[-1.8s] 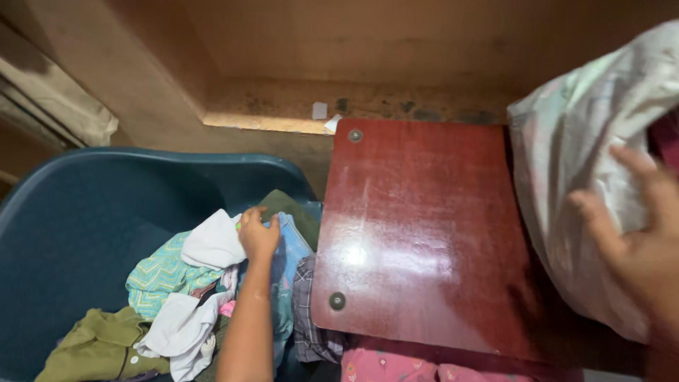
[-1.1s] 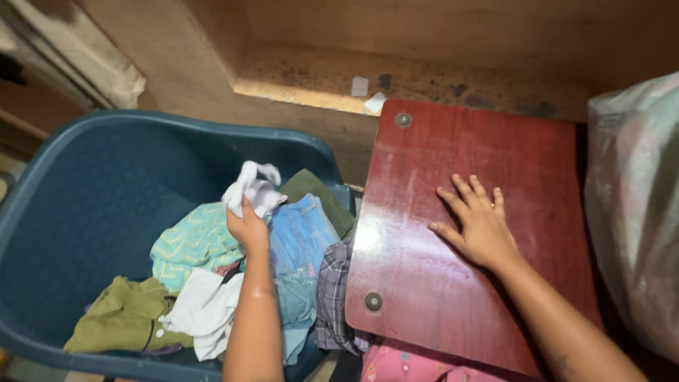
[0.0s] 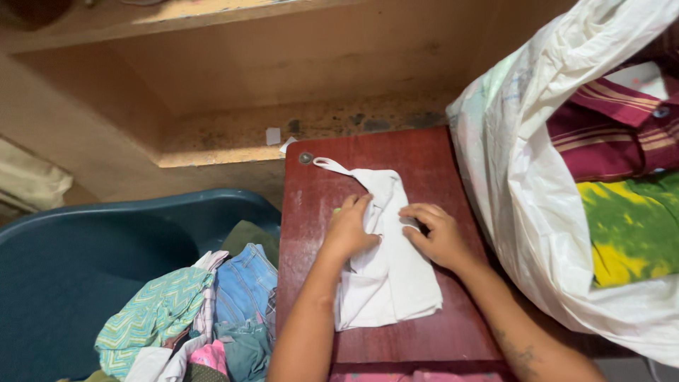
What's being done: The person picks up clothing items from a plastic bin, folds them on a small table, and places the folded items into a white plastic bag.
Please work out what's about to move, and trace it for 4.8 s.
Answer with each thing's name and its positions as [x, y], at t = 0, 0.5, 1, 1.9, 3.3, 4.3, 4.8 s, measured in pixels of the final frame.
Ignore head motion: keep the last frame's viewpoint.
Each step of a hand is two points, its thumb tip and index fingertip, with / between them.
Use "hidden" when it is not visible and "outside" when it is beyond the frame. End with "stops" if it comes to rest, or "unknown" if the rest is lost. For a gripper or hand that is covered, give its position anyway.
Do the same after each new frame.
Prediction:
white camisole with thin straps: [386, 253] [382, 252] [385, 251] [388, 250] [401, 286] [397, 299] [407, 283]
left hand: [375, 240]/[364, 194] [359, 229]/[347, 188] [343, 220]/[357, 189] [352, 230]/[362, 206] [375, 249]/[367, 240] [360, 255]/[357, 239] [359, 198]/[352, 182]
right hand: [405, 230]/[403, 214] [404, 234]/[400, 219] [407, 234]/[402, 219] [406, 237]/[400, 221] [416, 217]/[418, 203] [417, 264]/[391, 251] [416, 219]/[436, 175]

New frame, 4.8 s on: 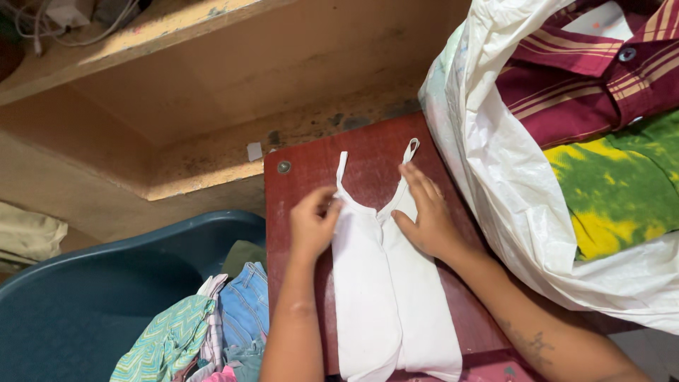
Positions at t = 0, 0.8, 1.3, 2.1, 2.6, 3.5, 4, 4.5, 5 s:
white camisole with thin straps: [390, 281] [378, 260] [354, 216] [353, 222] [353, 223] [355, 224] [355, 226] [363, 226] [389, 287]
left hand: [336, 200]/[327, 185] [362, 222]/[354, 203] [331, 196]/[316, 180] [313, 200]/[316, 191] [319, 203]/[316, 192] [331, 210]/[321, 191] [345, 201]/[317, 178] [373, 205]/[336, 177] [402, 278]/[400, 254]
right hand: [396, 212]/[407, 163] [386, 239]/[375, 220] [385, 252]/[369, 240] [386, 285]/[370, 279] [392, 301]/[389, 293] [369, 316]/[354, 297] [372, 276]/[366, 270] [380, 244]/[382, 241] [405, 211]/[401, 203]

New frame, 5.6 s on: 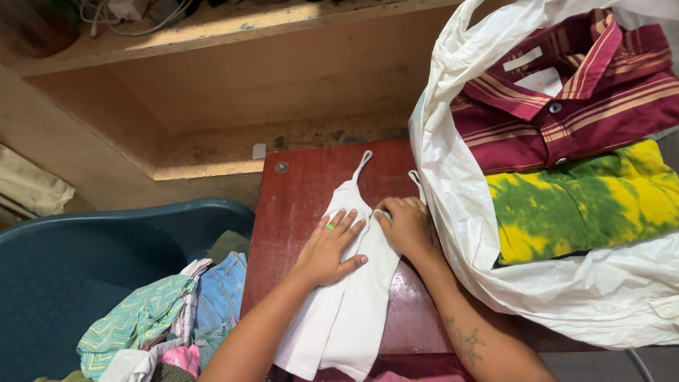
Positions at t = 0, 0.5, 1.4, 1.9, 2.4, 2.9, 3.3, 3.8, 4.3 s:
white camisole with thin straps: [348, 278] [355, 258] [327, 222] stops
left hand: [365, 259]/[362, 221] [367, 233]/[355, 200] [339, 203]/[329, 181] stops
right hand: [376, 216]/[378, 213] [373, 217]/[372, 208] [350, 244]/[347, 235] [341, 271]/[324, 253] [326, 273]/[321, 252] [337, 267]/[341, 276] [330, 303]/[327, 288] [331, 288]/[328, 264] [327, 285]/[333, 275]

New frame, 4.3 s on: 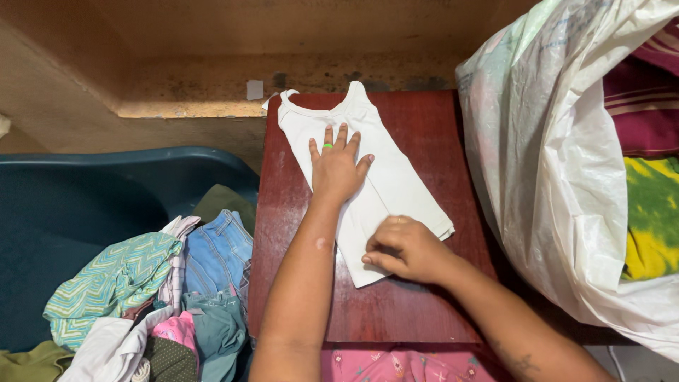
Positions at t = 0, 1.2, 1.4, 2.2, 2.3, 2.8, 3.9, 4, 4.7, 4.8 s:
white camisole with thin straps: [367, 185] [380, 214] [375, 210] [397, 241] [397, 241] [380, 208] [393, 220] [392, 221] [386, 191] [385, 193]
left hand: [371, 158]/[357, 133] [354, 142]/[353, 138] [338, 144]/[318, 123] [394, 177]/[372, 151] [394, 179]/[375, 159] [330, 140]/[320, 137] [370, 173]/[363, 152] [371, 176]/[364, 158] [327, 181]/[335, 155] [327, 177]/[330, 161]
right hand: [365, 264]/[370, 252] [398, 211]/[398, 194] [390, 227]/[390, 196] [384, 245]/[382, 229] [383, 246]/[381, 229] [387, 240]/[380, 220] [407, 196]/[406, 183] [402, 202]/[400, 189] [411, 198]/[412, 177] [411, 198]/[413, 178]

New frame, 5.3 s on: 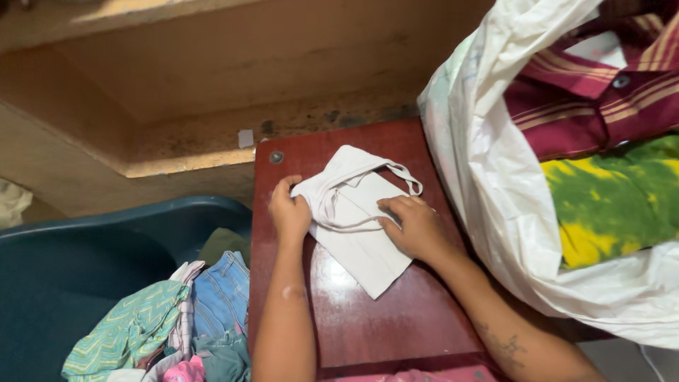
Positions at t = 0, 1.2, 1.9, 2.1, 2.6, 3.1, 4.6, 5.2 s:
left hand: [296, 199]/[298, 181] [324, 195]/[324, 194] [335, 197]/[334, 192] [335, 196]/[332, 193] [346, 206]/[346, 185] [342, 205]/[341, 186] [338, 198]/[332, 182] [343, 197]/[340, 183]
right hand: [382, 221]/[382, 206] [355, 211]/[359, 198] [349, 204]/[351, 181] [349, 204]/[349, 181] [363, 190]/[363, 175] [369, 182]/[371, 168] [386, 203]/[390, 199] [383, 203]/[385, 200]

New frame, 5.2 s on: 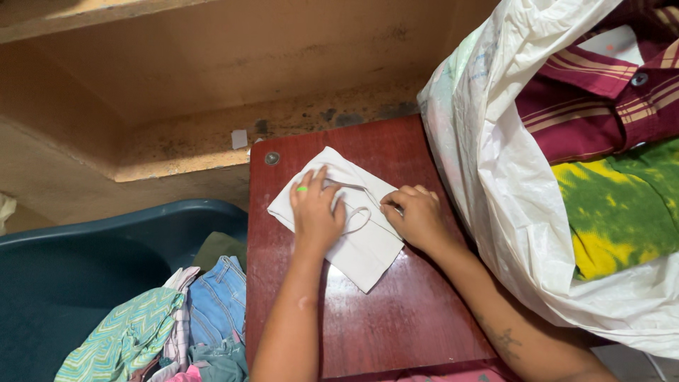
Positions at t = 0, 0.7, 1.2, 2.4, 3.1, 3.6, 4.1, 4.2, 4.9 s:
left hand: [341, 201]/[338, 187] [369, 218]/[362, 188] [368, 219]/[360, 184] [367, 221]/[358, 194] [361, 217]/[351, 194] [356, 214]/[347, 195] [356, 215]/[353, 185] [356, 215]/[354, 191] [355, 216]/[348, 179]
right hand: [384, 207]/[385, 203] [384, 200]/[387, 200] [388, 200]/[384, 203] [379, 202]/[381, 192] [400, 199]/[399, 186] [393, 201]/[393, 193] [375, 232]/[371, 211] [378, 230]/[376, 208] [390, 224]/[377, 207]

